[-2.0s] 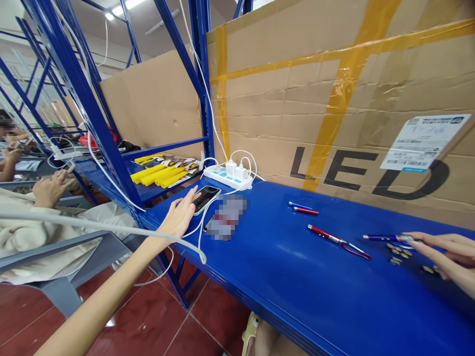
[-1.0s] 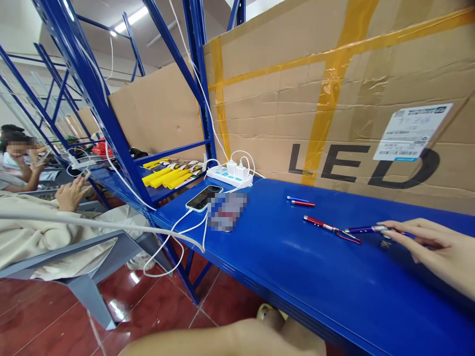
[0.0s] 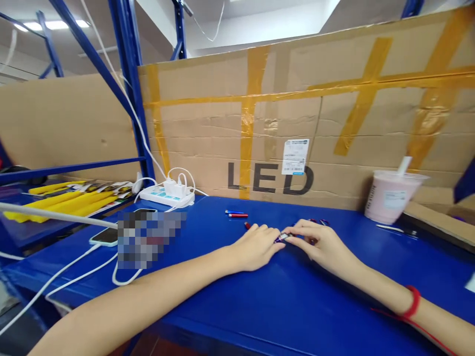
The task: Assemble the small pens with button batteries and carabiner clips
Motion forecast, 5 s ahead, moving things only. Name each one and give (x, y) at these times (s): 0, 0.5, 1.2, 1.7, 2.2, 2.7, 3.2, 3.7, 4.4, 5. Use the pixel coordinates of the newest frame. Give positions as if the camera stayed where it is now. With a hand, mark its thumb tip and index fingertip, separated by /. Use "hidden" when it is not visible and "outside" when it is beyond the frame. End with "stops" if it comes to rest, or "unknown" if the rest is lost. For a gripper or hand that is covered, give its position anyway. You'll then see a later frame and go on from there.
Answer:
blue metal pen: (281, 238) (282, 240) (284, 242) (286, 246) (283, 244) (281, 242) (284, 245) stops
left hand: (284, 245)/(279, 245) (286, 245)/(282, 248) (286, 246)/(284, 243) (288, 251)/(288, 246) (285, 248)/(284, 243) (284, 246)/(282, 240) (287, 250)/(286, 246) (287, 252)/(284, 249) stops

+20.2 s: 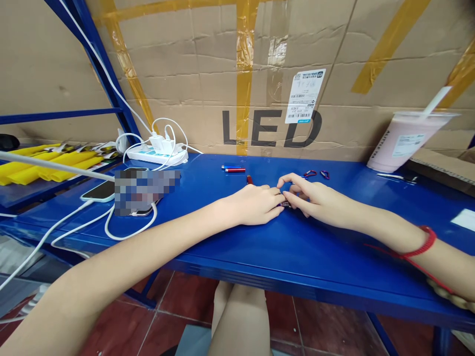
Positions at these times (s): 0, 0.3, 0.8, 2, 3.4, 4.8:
left hand: (284, 208)/(281, 204) (283, 207)/(282, 204) (283, 207)/(282, 204) (285, 206)/(281, 205) (286, 199)/(280, 199) (290, 200)/(285, 202)
right hand: (284, 195)/(277, 188) (285, 195)/(277, 188) (285, 196)/(277, 189) (285, 196)/(278, 188) (288, 190)/(280, 196) (291, 195)/(287, 201)

